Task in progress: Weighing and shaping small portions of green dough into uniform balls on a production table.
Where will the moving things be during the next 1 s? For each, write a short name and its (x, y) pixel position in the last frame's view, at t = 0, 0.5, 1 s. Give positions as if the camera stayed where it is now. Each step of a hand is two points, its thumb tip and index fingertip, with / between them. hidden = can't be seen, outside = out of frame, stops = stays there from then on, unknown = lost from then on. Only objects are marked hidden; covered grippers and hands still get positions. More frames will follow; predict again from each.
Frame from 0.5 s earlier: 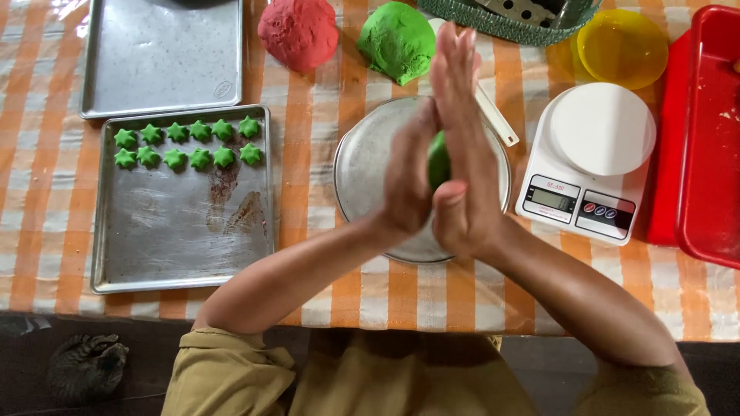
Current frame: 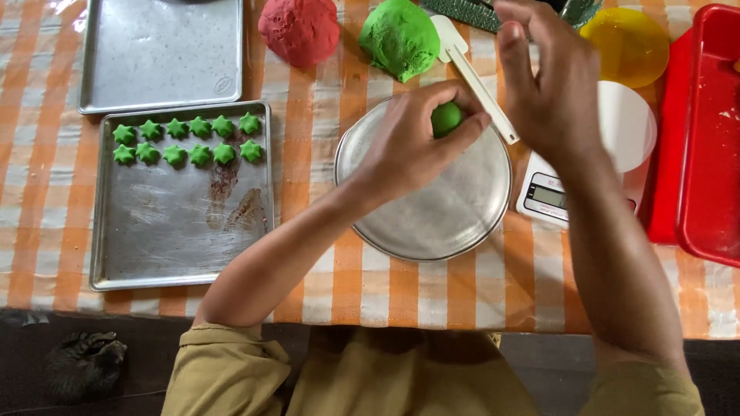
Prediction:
small green dough ball: (446, 118) (430, 148) (419, 167)
left hand: (486, 118)/(477, 124) (447, 164)/(443, 155) (414, 179)/(422, 155)
right hand: (509, 34)/(495, 12) (486, 106)/(492, 76) (492, 109)/(491, 75)

